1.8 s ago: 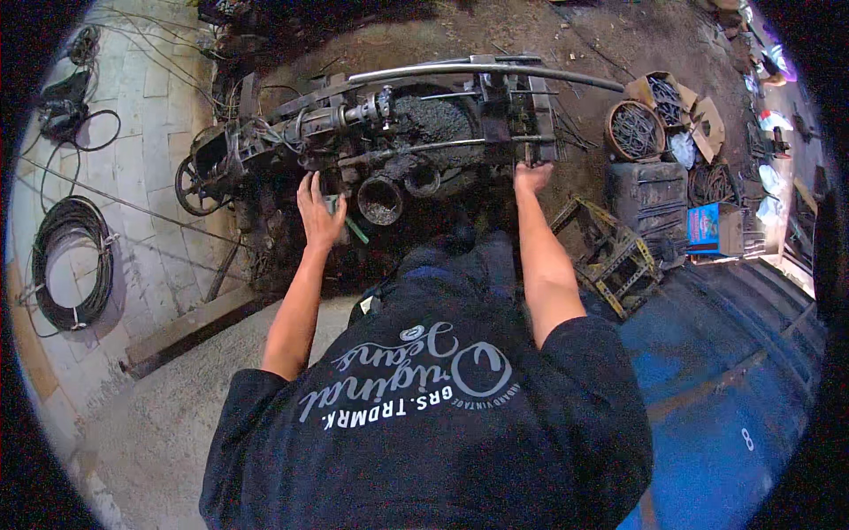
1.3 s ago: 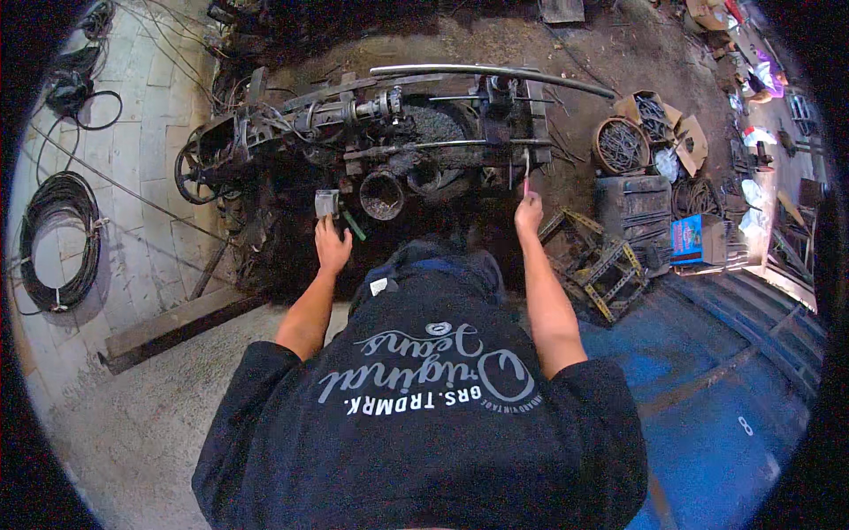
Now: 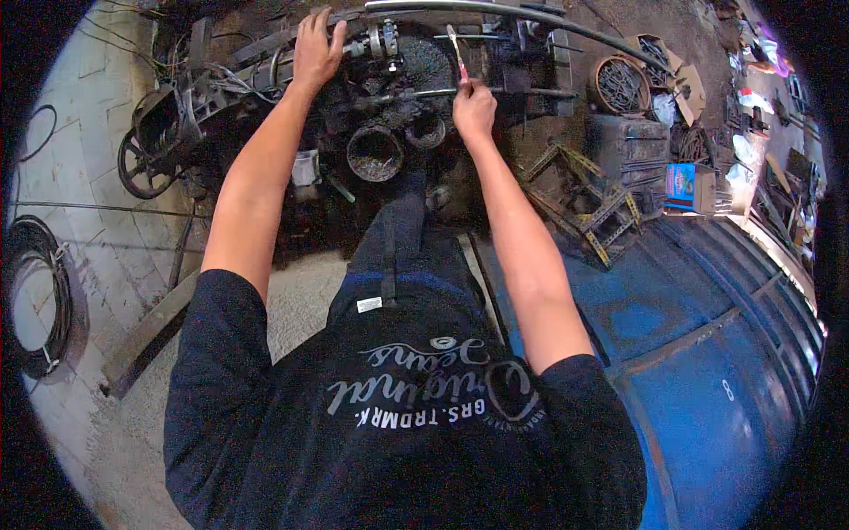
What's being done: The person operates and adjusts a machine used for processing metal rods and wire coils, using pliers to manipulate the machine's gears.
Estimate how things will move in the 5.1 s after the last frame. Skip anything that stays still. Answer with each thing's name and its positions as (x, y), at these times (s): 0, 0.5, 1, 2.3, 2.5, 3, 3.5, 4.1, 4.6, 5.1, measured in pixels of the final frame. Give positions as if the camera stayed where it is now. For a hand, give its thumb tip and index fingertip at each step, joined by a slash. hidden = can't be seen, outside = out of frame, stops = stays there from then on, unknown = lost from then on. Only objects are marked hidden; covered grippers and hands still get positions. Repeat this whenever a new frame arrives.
pink-handled brush: (459, 58) (456, 61) (457, 61) (469, 64) (459, 82) (451, 73) (465, 57) (480, 58) (462, 59) (467, 56)
right hand: (465, 80)/(465, 85) (460, 84)/(462, 87) (466, 83)/(465, 88) (465, 89)/(465, 94) (461, 103)/(454, 105) (458, 79)/(444, 83) (470, 80)/(473, 74) (483, 83)/(487, 74) (468, 82)/(470, 71) (468, 83)/(469, 74)

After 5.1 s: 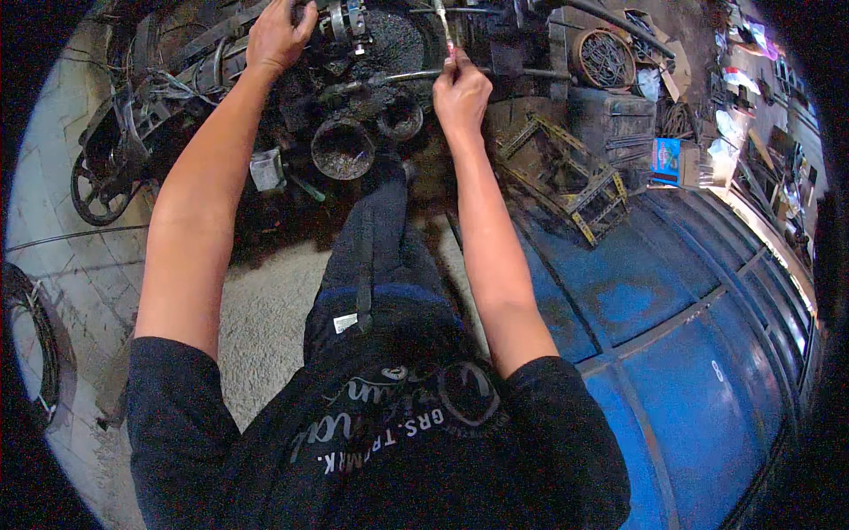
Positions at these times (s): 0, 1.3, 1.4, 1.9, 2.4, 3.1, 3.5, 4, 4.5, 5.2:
pink-handled brush: (447, 32) (443, 35) (446, 34) (417, 35) (451, 33) (456, 52) (444, 50) (428, 37) (512, 120) (518, 75)
right hand: (448, 63)/(449, 52) (452, 62)/(447, 61) (449, 61)/(451, 53) (430, 64)/(430, 52) (456, 58)/(459, 49) (462, 82)/(464, 69) (443, 69)/(436, 69) (431, 63)/(427, 63) (509, 148)/(504, 139) (504, 98)/(520, 96)

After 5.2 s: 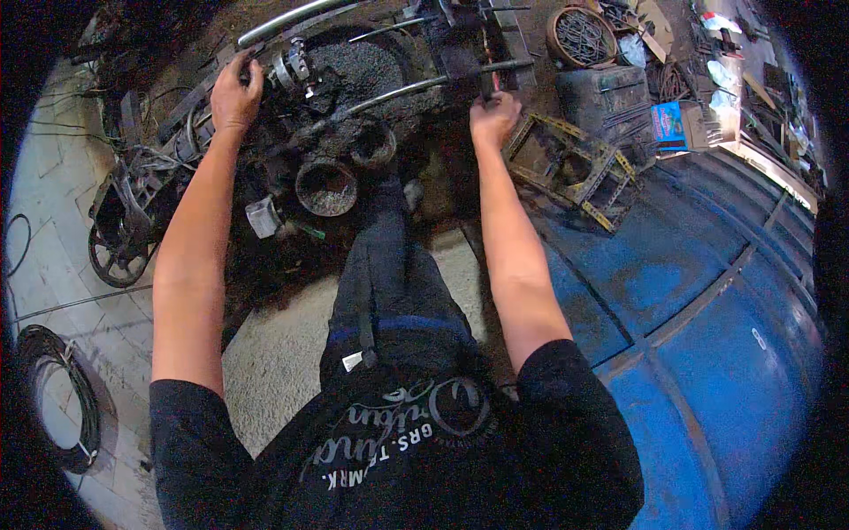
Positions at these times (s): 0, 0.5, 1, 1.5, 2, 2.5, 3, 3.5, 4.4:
thin dark metal rod: hidden (471, 149) (544, 210) (429, 158) (152, 236) (112, 223) (123, 204) (118, 229) (113, 238)
spoked pulley wheel: (121, 252) (121, 252) (121, 252) (121, 252) (121, 252) (122, 225) (127, 215) (123, 225) (125, 214)
left hand: (258, 60)/(252, 48) (269, 63)/(244, 44) (265, 225)/(233, 211) (189, 263)/(168, 255) (115, 253)/(106, 260) (104, 214)/(114, 216) (107, 203)/(120, 208) (104, 210)/(118, 215) (107, 200)/(118, 204)
right hand: (485, 102)/(500, 97) (480, 192)/(485, 181) (516, 240)/(522, 230) (420, 141)/(428, 119) (186, 239)/(193, 223) (128, 216)/(135, 207) (144, 200)/(152, 189) (139, 224)/(146, 216) (132, 235)/(138, 228)

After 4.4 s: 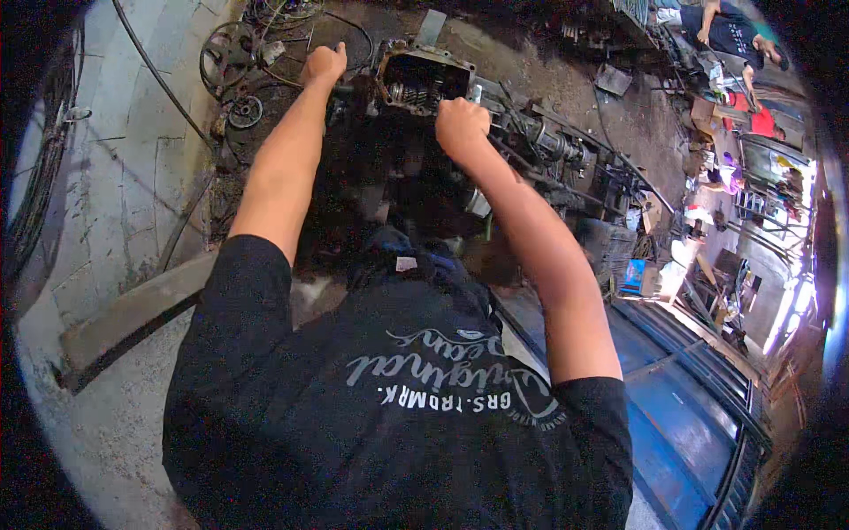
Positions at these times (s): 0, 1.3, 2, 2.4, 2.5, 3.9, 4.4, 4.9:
thin dark metal rod: (440, 99) (459, 124) (589, 228) hidden hidden (593, 228) hidden hidden
green lever handle: (488, 228) (488, 228) (488, 228) (488, 228) (488, 228) (481, 210) (498, 225) (498, 225)
spoked pulley wheel: (325, 73) (306, 82) (342, 94) stops
left hand: (341, 44)/(328, 59) (329, 82)/(314, 62) (491, 184)/(496, 159) (537, 213)/(546, 190) (504, 224)/(504, 203) (474, 207)/(455, 216) (575, 129)/(569, 119) (563, 112)/(556, 102)
right hand: (448, 118)/(449, 120) (470, 146)/(474, 146) (577, 248)/(575, 247) (584, 211)/(591, 205) (580, 207)/(586, 202) (617, 198)/(616, 195) (623, 158)/(619, 150) (614, 157)/(609, 149)

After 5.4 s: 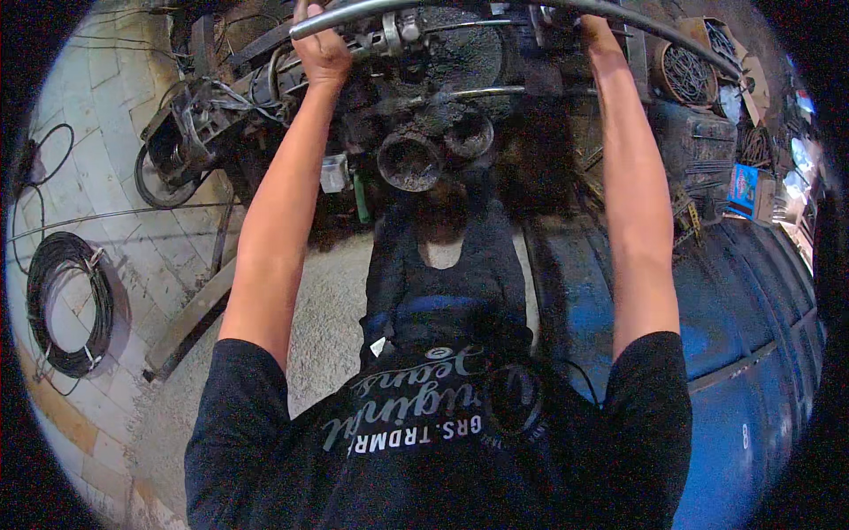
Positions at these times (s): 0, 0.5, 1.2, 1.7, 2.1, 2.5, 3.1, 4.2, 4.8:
left hand: (310, 7)/outside (316, 9)/outside (316, 9)/outside (310, 11)/outside (310, 9)/outside (311, 8)/outside (316, 3)/outside (372, 196)/(358, 183) (371, 202)/(360, 191)
right hand: outside outside outside outside outside outside (574, 18)/(579, 15) outside outside

